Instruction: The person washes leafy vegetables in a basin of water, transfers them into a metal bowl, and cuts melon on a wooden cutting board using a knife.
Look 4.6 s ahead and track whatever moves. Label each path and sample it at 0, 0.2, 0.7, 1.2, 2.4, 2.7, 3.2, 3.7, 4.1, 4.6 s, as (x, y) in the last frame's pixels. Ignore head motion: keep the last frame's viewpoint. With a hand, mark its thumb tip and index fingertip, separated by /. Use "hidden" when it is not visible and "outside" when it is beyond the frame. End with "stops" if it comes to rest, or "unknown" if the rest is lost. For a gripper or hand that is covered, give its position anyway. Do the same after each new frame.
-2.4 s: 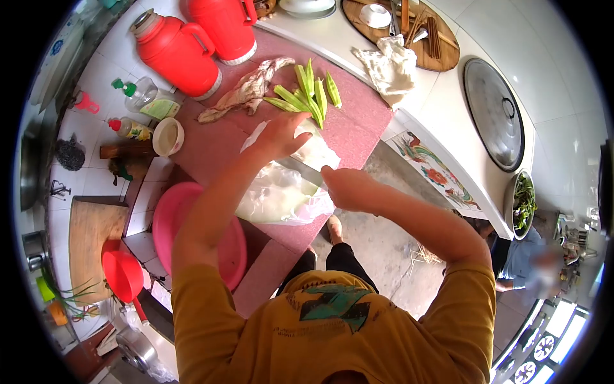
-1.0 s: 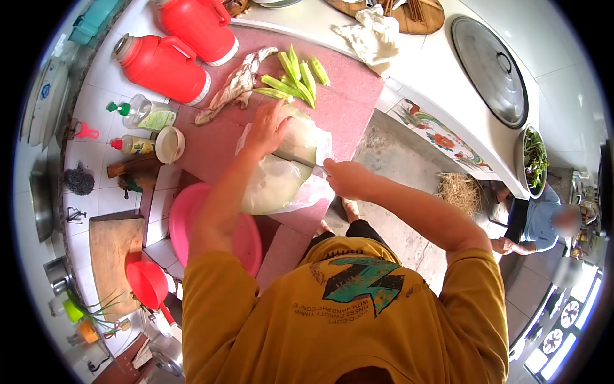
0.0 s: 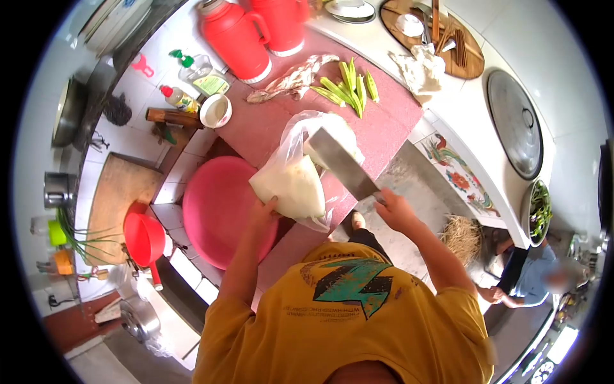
steel cleaver: (345, 166) (410, 138) (393, 109) stops
large winter melon chunk: (291, 188) (292, 186) (295, 189) (294, 191) (294, 191) (294, 190) (291, 193) (281, 192) (266, 221) (212, 308)
clear plastic bag: (303, 167) (306, 166) (309, 163) (301, 166) (296, 163) (291, 162) (301, 172) (301, 173) (272, 204) (209, 286)
winter melon wedge: (336, 137) (336, 137) (336, 137) (329, 148) (312, 141) (305, 138) (355, 150) (395, 143) (354, 132) (335, 144)
left hand: (272, 195)/(274, 190) (274, 190)/(274, 184) (281, 197)/(278, 190) (279, 196)/(277, 191) (281, 197)/(277, 193) (281, 196)/(277, 192) (277, 198)/(275, 193) (268, 199)/(266, 194) (247, 231)/(251, 218) (208, 324)/(204, 306)
right hand: (377, 205)/(381, 195) (417, 186)/(421, 172) (389, 143)/(391, 126) (342, 165)/(348, 169) (320, 149)/(327, 149) (309, 147)/(316, 147) (363, 142)/(367, 144) (419, 147)/(408, 143) (375, 138)/(373, 136) (352, 138)/(353, 136)

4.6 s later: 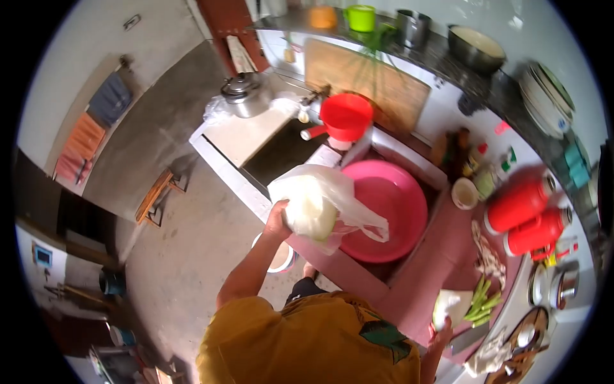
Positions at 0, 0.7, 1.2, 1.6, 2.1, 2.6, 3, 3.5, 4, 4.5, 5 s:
large winter melon chunk: (307, 209) (222, 138) (214, 129) (211, 124) (211, 124) (211, 124) (211, 124) (211, 124) (211, 124) hidden hidden
clear plastic bag: (321, 202) (233, 136) (228, 127) (221, 122) (213, 121) (211, 137) (210, 127) stops
red plastic water ladle: (345, 116) (345, 116) (345, 116) (345, 116) (345, 116) (345, 116) (347, 115) (271, 120) (242, 123) stops
rectangular wooden cutting board: (366, 84) (366, 84) (366, 84) (366, 84) (366, 84) (366, 84) (366, 84) (363, 86) (364, 99) (386, 167) (367, 268)
left hand: (287, 201)/(301, 195) (211, 139)/(213, 144) (204, 130)/(207, 137) (246, 119)/(249, 113) (216, 101)/(218, 98) (213, 171)/(212, 162) (314, 131)/(310, 131) (239, 147)/(242, 148) (222, 151)/(224, 149) (276, 124)/(279, 111) (379, 178)/(378, 186)
right hand: (449, 318)/(447, 316) (442, 333)/(445, 336) (438, 272)/(446, 270) (380, 199)/(383, 197) (386, 257)/(389, 255) (384, 222)/(385, 221) (372, 190)/(370, 188) (369, 83)/(372, 80) (373, 82)/(379, 80) (394, 165)/(413, 160) (400, 281)/(407, 282)

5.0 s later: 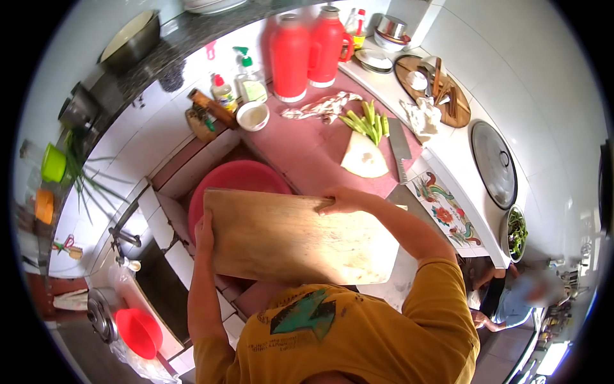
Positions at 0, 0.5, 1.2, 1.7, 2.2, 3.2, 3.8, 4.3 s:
steel cleaver: (399, 143) (399, 143) (399, 143) (399, 143) (402, 144) (389, 165) (339, 198) (340, 198)
winter melon wedge: (364, 157) (362, 158) (374, 165) (343, 196) (331, 174) (334, 203) (330, 200) (326, 203)
rectangular wooden cutting board: (299, 238) (314, 236) (320, 217) (326, 209) stops
left hand: (207, 212)/(215, 213) (237, 194)/(232, 198) (253, 217)/(240, 212) (338, 199)/(334, 194) (333, 186)/(323, 160) (328, 196)/(334, 179) (319, 211)/(309, 195) (302, 182)/(297, 161)
right hand: (321, 215)/(323, 205) (370, 161)/(382, 151) (386, 170)/(367, 165) (383, 165)/(382, 163) (407, 168)/(412, 163) (401, 197)/(398, 196) (365, 220)/(359, 209) (367, 216)/(360, 207)

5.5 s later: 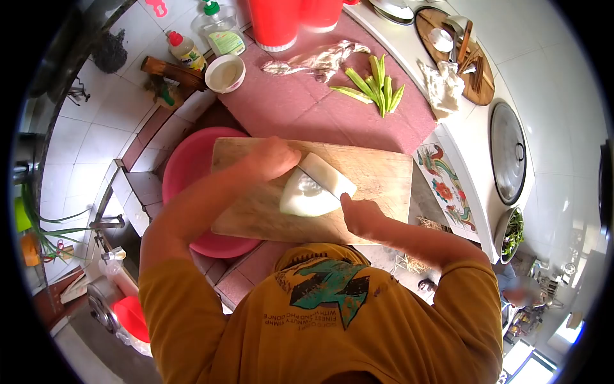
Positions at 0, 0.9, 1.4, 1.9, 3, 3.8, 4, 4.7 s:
steel cleaver: (319, 183) (331, 197) (299, 219) (305, 220) (296, 205) (402, 208) (397, 209) (395, 217)
small triangular winter melon piece: hidden hidden hidden hidden (290, 208) (306, 211) (301, 209) (262, 187)
left hand: (292, 161)/(286, 161) (269, 173)/(267, 147) (240, 212)/(233, 190) (255, 191)/(261, 170) (270, 178)/(267, 178) (313, 220)/(289, 182) (305, 221)/(290, 184) (303, 198)/(314, 186)
right hand: (352, 213)/(349, 206) (358, 220)/(358, 214) (338, 234)/(337, 228) (338, 245)/(336, 230) (329, 227)/(327, 219) (395, 234)/(396, 234) (392, 235)/(393, 235) (397, 242)/(400, 242)

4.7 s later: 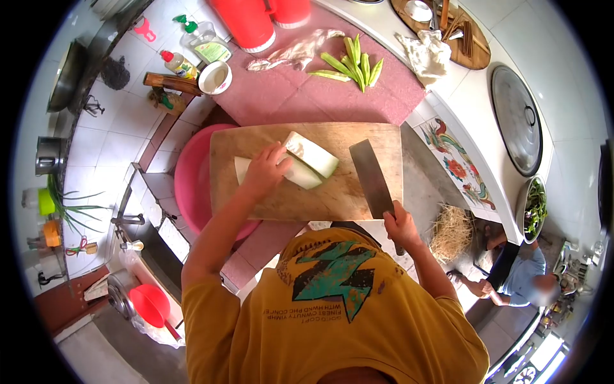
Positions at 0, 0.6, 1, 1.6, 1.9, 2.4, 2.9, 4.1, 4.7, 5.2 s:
steel cleaver: (372, 181) (344, 195) (346, 201) (300, 193) (290, 190) (287, 190) (290, 191) (297, 192) (282, 182) (297, 169)
winter melon wedge: (300, 173) (283, 185) (311, 195) (301, 187) (301, 188) (305, 185) (305, 186) (307, 192) (309, 187) (315, 196)
left hand: (283, 173)/(289, 159) (274, 183)/(290, 173) (300, 203)/(311, 185) (288, 190)/(285, 182) (287, 188)/(284, 181) (288, 189)/(285, 186) (292, 190)/(287, 182) (295, 186)/(284, 184) (298, 187)/(292, 182) (300, 187)/(293, 179)
right hand: (386, 213)/(391, 214) (361, 234)/(365, 227) (365, 243)/(368, 238) (344, 225)/(335, 209) (332, 223)/(322, 204) (322, 223)/(315, 204) (322, 224)/(319, 209) (324, 229)/(320, 211) (307, 216)/(302, 199) (325, 198)/(320, 186)

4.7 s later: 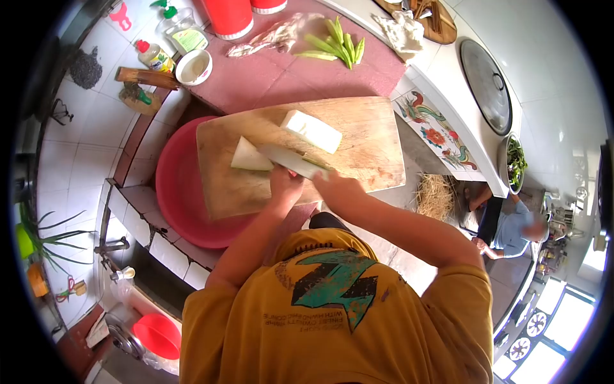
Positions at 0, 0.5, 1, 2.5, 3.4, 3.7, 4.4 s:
steel cleaver: (294, 161) (304, 148) (314, 165) (332, 166) (336, 175) (336, 175) (320, 166)
winter melon wedge: (309, 168) (318, 175) (316, 176) (321, 173) (325, 182) (326, 183) (332, 178)
left hand: (304, 167)/(297, 164) (306, 167)/(298, 160) (308, 170)/(301, 162) (314, 180)/(316, 165) (320, 181)/(324, 171) stops
right hand: (326, 193)/(318, 176) (338, 172)/(330, 161) (358, 193)/(348, 179) (374, 196)/(365, 180) (385, 199)/(370, 185) (383, 199)/(371, 186) (358, 187)/(351, 175)

